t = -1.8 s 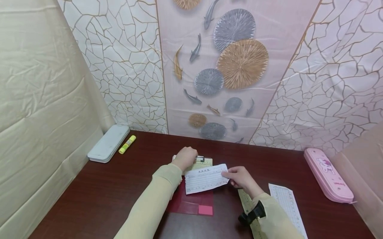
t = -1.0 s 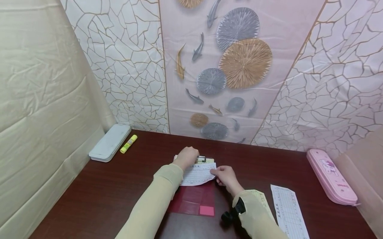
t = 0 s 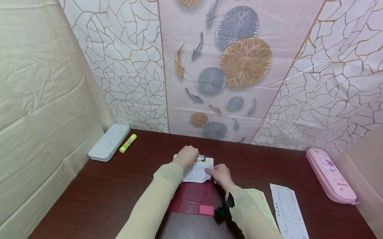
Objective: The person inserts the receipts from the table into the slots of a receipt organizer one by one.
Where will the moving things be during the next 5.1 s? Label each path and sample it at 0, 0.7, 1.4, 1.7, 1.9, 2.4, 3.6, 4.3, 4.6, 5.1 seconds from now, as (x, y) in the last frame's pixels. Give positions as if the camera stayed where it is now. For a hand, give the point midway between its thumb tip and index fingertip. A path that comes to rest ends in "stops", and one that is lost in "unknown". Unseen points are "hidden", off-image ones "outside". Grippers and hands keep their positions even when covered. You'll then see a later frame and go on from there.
white paper receipt: (195, 172) (196, 174) (197, 173) (198, 171) (198, 171) (197, 171) (198, 167) (202, 166) (202, 166) (205, 163)
right hand: (211, 173) (208, 172) (208, 170) (209, 168) (209, 168) (207, 169) (198, 177) (197, 177) (201, 177) (236, 182)

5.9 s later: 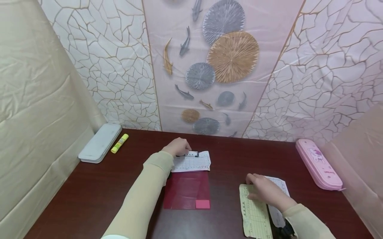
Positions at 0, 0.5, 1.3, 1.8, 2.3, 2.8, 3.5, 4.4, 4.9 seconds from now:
yellow paper receipt: (256, 211) (246, 209) (227, 185) (213, 173) (200, 171) (191, 167) (187, 170) (189, 165) (189, 164)
right hand: (250, 190) (254, 190) (248, 177) (233, 170) (219, 168) (210, 163) (204, 164) (201, 162) (200, 161)

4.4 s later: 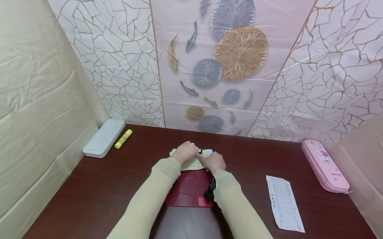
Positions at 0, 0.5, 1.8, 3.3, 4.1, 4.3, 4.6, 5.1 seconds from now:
white paper receipt: (285, 204) (285, 204) (285, 204) (294, 215) (270, 206) (263, 199) (254, 185) (219, 186)
right hand: (204, 160) (203, 159) (253, 174) (292, 190) (283, 185) (278, 180) (272, 171) (244, 169)

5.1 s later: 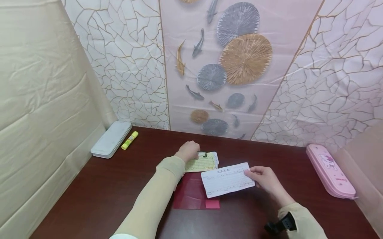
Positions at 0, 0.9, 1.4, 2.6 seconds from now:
white paper receipt: (227, 180) (202, 169) (198, 168) (198, 166)
right hand: (248, 171) (221, 165) (215, 165) (212, 160)

